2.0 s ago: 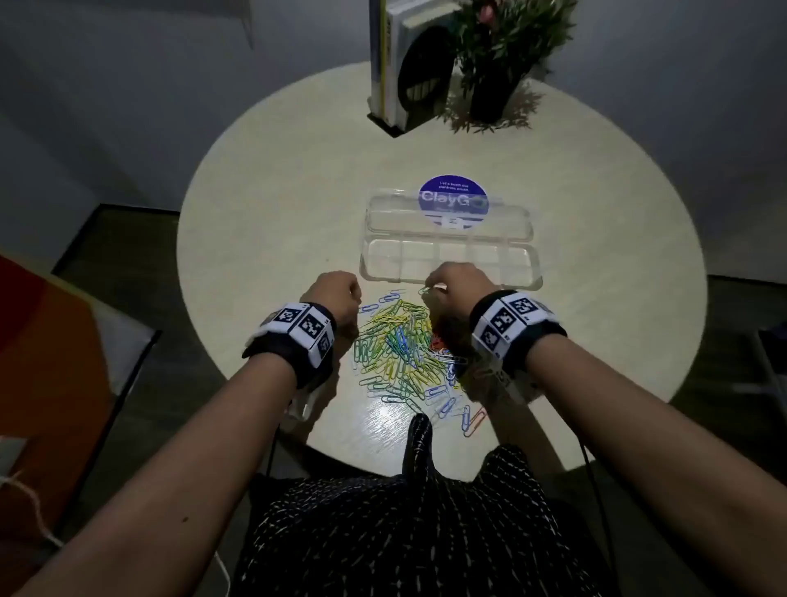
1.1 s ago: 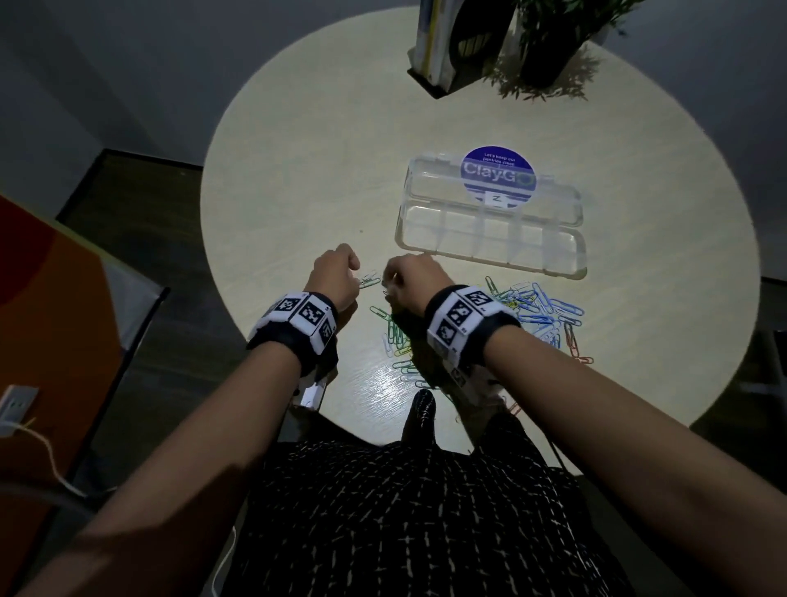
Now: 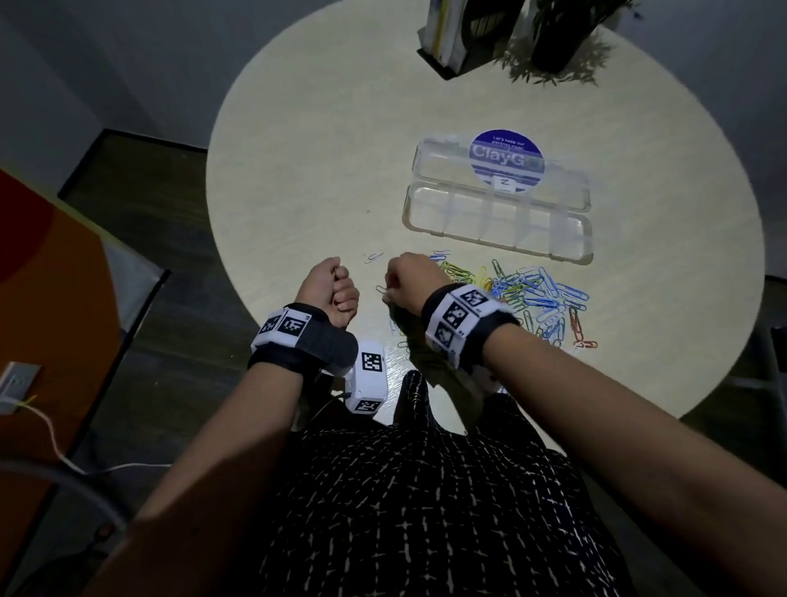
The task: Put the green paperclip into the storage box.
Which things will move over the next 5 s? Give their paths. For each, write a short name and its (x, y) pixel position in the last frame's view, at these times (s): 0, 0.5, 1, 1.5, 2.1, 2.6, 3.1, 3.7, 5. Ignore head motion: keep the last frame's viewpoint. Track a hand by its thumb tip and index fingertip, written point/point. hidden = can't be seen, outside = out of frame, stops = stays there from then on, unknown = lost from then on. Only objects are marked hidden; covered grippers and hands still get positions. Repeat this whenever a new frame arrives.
bunch of green paperclips: hidden (345, 293) (355, 289) (350, 297) (344, 306) (352, 309) (393, 307) (383, 311) (426, 282)
left hand: (342, 262)/(342, 274) (347, 259)/(344, 277) (352, 265)/(369, 274) (361, 268)/(352, 285) (343, 282)/(352, 291) (349, 285)/(360, 292) (386, 278)/(410, 288) (389, 284)/(395, 293) (449, 283)/(449, 282)
right hand: (387, 289)/(392, 283) (408, 302)/(391, 293) (419, 281)/(416, 278) (423, 284)/(414, 281) (427, 291)/(417, 286) (426, 309)/(417, 300) (415, 275)/(417, 272) (468, 304)/(461, 304) (475, 282)/(475, 277)

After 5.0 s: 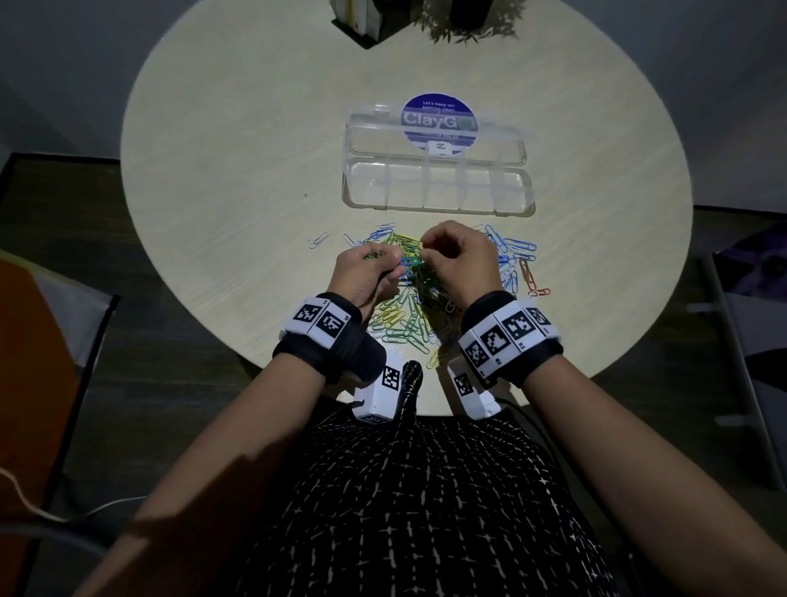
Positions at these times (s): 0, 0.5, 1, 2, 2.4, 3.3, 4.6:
bunch of green paperclips: (374, 257) (385, 291) (378, 289) (365, 278) (355, 275) (370, 268) hidden
left hand: (397, 255)/(396, 253) (411, 270)/(415, 257) (392, 257)/(399, 257) (377, 243)/(375, 241) (366, 246)/(369, 239) (359, 227)/(362, 237) (406, 112)/(396, 141)
right hand: (422, 249)/(421, 245) (429, 250)/(435, 258) (433, 252)/(435, 256) (417, 231)/(416, 226) (408, 226)/(404, 225) (397, 207)/(395, 210) (445, 205)/(440, 200)

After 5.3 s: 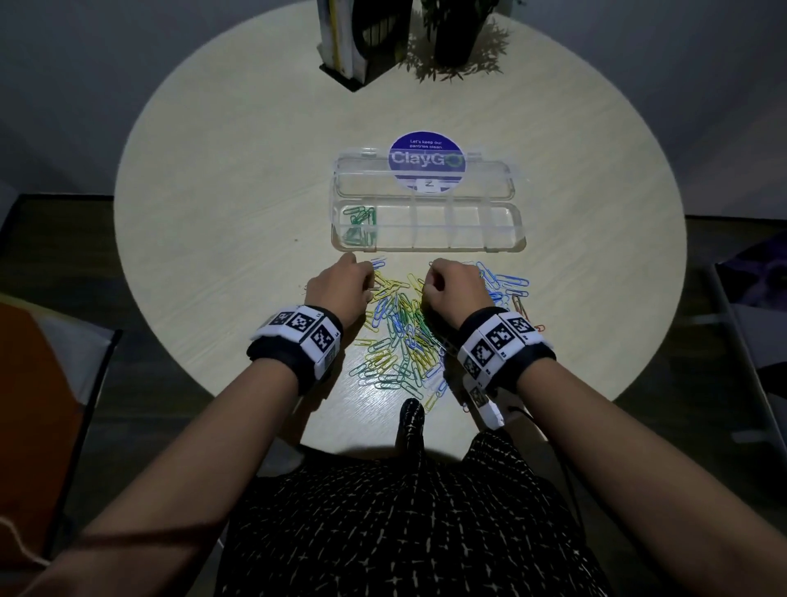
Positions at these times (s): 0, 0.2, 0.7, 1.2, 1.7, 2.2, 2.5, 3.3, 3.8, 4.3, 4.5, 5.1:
bunch of green paperclips: hidden hidden hidden hidden (299, 308) (324, 310) (351, 304) (309, 320) (332, 313) (343, 316) (347, 318) (359, 321)
left hand: (366, 286)/(367, 282) (360, 284)/(370, 288) (338, 259)/(352, 251) (308, 281)/(307, 290) (299, 288)/(302, 288) (320, 284)/(339, 286) (348, 279)/(357, 287) (306, 300)/(312, 304) (327, 287)/(338, 287) (356, 279)/(351, 295) (354, 284)/(349, 298) (368, 293)/(376, 300)
right hand: (434, 281)/(430, 284) (435, 289)/(428, 291) (396, 256)/(389, 256) (378, 284)/(378, 286) (366, 283)/(355, 280) (358, 280)/(361, 280) (403, 261)/(401, 263) (358, 288)/(350, 279) (335, 290)/(330, 283) (458, 272)/(464, 279) (467, 271)/(463, 273) (429, 300)/(420, 292)

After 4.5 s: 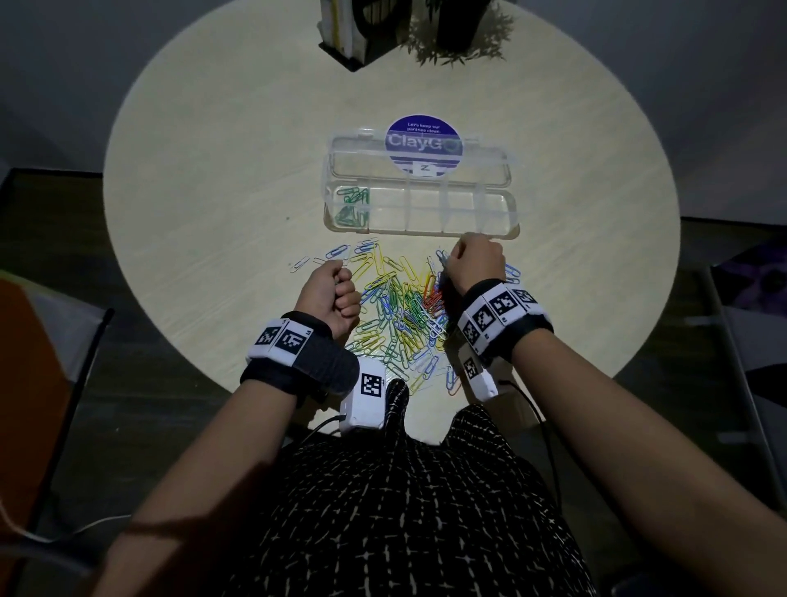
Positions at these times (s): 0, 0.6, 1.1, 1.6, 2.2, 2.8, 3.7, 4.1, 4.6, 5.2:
bunch of green paperclips: (336, 297) (348, 301) (356, 301) (347, 299) (350, 295) (355, 291) (338, 293) (334, 290) (351, 290) (336, 291)
left hand: (344, 264)/(339, 277) (358, 274)/(366, 280) (360, 276)/(370, 282) (352, 275)/(362, 281) (347, 266)/(369, 275) (361, 268)/(362, 280) (344, 271)/(346, 278) (340, 269)/(342, 277) (351, 264)/(364, 272) (340, 263)/(338, 275)
right hand: (459, 256)/(455, 258) (419, 283)/(411, 275) (425, 291)/(426, 293) (441, 271)/(439, 277) (425, 261)/(422, 265) (427, 284)/(430, 285) (437, 279)/(426, 275) (418, 289)/(416, 284) (419, 264)/(421, 263) (397, 291)/(398, 296)

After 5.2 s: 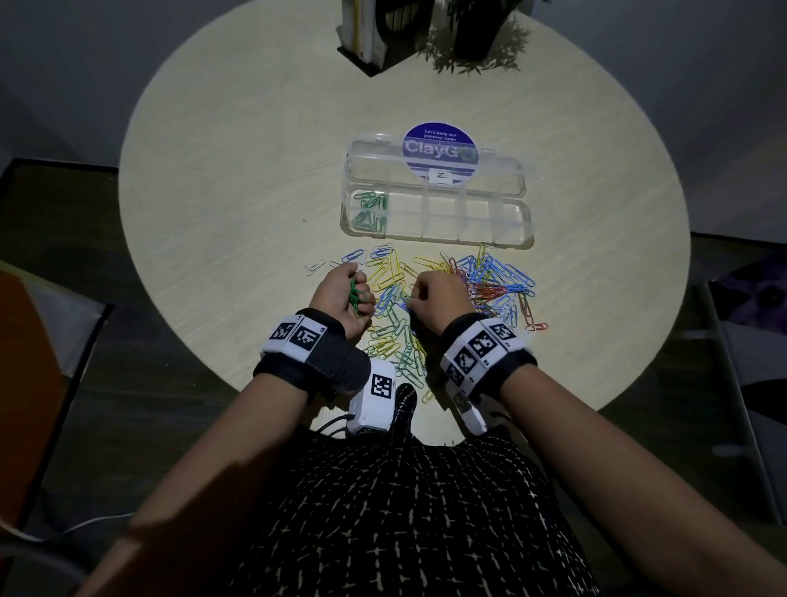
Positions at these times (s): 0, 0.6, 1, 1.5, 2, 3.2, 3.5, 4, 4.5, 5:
bunch of green paperclips: (353, 295) (376, 301) (338, 288) (340, 306) (342, 300) (349, 307) hidden hidden hidden hidden
left hand: (357, 267)/(356, 279) (373, 272)/(398, 277) (347, 266)/(341, 280) (339, 271)/(344, 286) (334, 272)/(354, 280) (339, 278)/(354, 285) (344, 138)/(354, 174) (389, 148)/(380, 168) (391, 197)/(386, 218) (364, 353)/(353, 343)
right hand: (413, 297)/(414, 302) (405, 270)/(401, 265) (396, 313)/(402, 316) (412, 318)/(399, 320) (409, 297)/(404, 304) (375, 280)/(374, 282) (438, 282)/(441, 271) (449, 289)/(446, 281) (412, 298)/(410, 293) (415, 318)/(408, 311)

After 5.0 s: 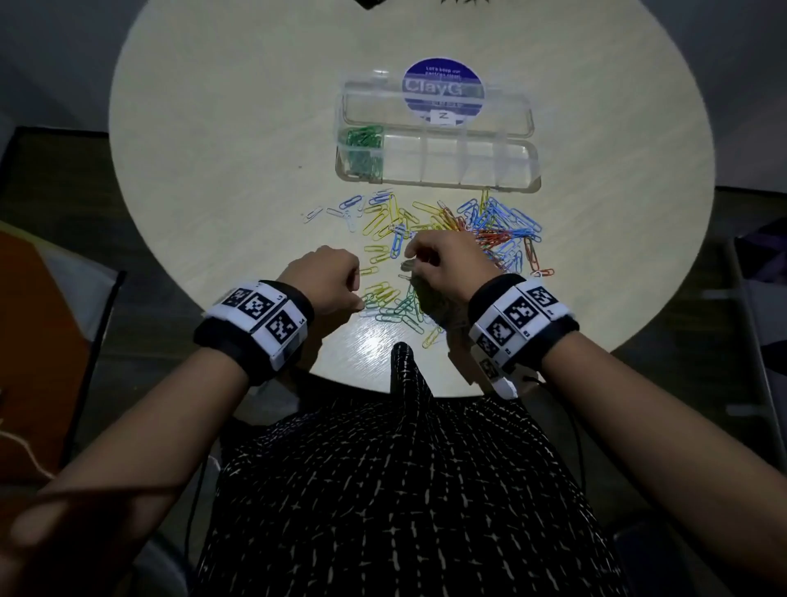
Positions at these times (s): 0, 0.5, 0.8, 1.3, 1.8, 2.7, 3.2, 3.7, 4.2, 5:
bunch of green paperclips: hidden hidden (353, 257) (342, 267) (342, 269) (342, 270) (324, 273) stops
left hand: (363, 299)/(352, 289) (360, 265)/(373, 256) (355, 235)/(362, 244) (348, 254)/(344, 264) (337, 249)/(343, 255) (346, 249)/(344, 261) (325, 249)/(325, 260) (320, 248)/(321, 259) (322, 246)/(323, 257) (317, 247)/(328, 252)
right hand: (413, 262)/(407, 255) (411, 287)/(411, 284) (421, 253)/(419, 257) (417, 282)/(416, 277) (410, 280)/(406, 281) (425, 238)/(422, 244) (409, 259)/(406, 262) (396, 268)/(394, 272) (383, 279)/(382, 281) (394, 286)/(389, 282)

